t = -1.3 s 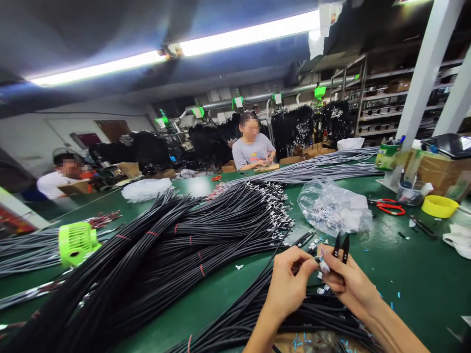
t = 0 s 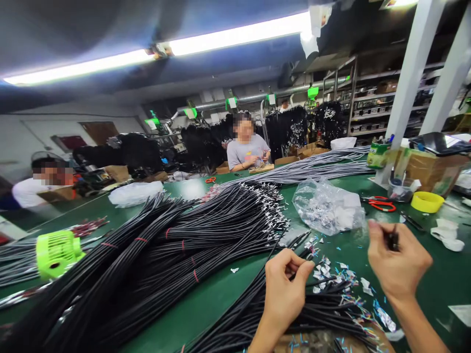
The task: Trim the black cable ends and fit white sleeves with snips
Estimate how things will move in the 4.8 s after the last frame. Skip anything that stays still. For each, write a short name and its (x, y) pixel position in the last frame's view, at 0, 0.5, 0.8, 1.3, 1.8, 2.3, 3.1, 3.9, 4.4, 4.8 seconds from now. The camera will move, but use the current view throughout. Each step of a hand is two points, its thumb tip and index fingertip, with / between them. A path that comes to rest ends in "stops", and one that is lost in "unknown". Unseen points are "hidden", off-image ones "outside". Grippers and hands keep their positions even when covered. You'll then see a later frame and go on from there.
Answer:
black thread snips: (392, 240) (344, 259) (342, 262) (338, 265) (338, 265) (338, 265) (337, 270) (337, 264) (336, 263) (352, 252)
left hand: (311, 262)/(308, 276) (308, 262)/(304, 278) (306, 263)/(305, 278) (302, 262)/(305, 276) (302, 263)/(305, 277) (303, 264)/(309, 279) (306, 265)/(308, 275) (311, 266)/(314, 275) (311, 269)/(314, 279) (310, 263)/(313, 275)
right hand: (356, 235)/(357, 238) (321, 253)/(323, 263) (320, 256)/(322, 265) (317, 259)/(318, 266) (321, 261)/(318, 265) (321, 263)/(319, 267) (325, 268)/(321, 271) (319, 260)/(318, 259) (320, 261)/(320, 265) (329, 244)/(333, 260)

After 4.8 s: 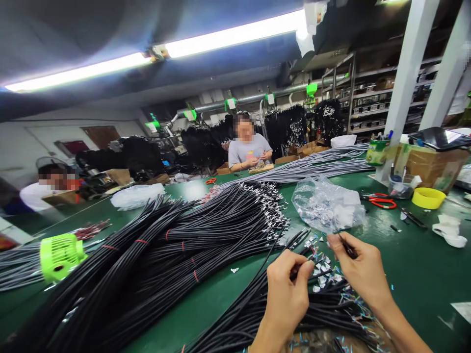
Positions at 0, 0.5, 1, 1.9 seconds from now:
black thread snips: (349, 249) (342, 256) (336, 258) (333, 235)
left hand: (307, 261)/(310, 273) (306, 259)/(309, 268) (304, 259)/(308, 263) (301, 268)/(305, 262)
right hand: (326, 242)/(330, 257) (321, 248)/(322, 257) (315, 256)/(311, 245) (326, 235)/(327, 230)

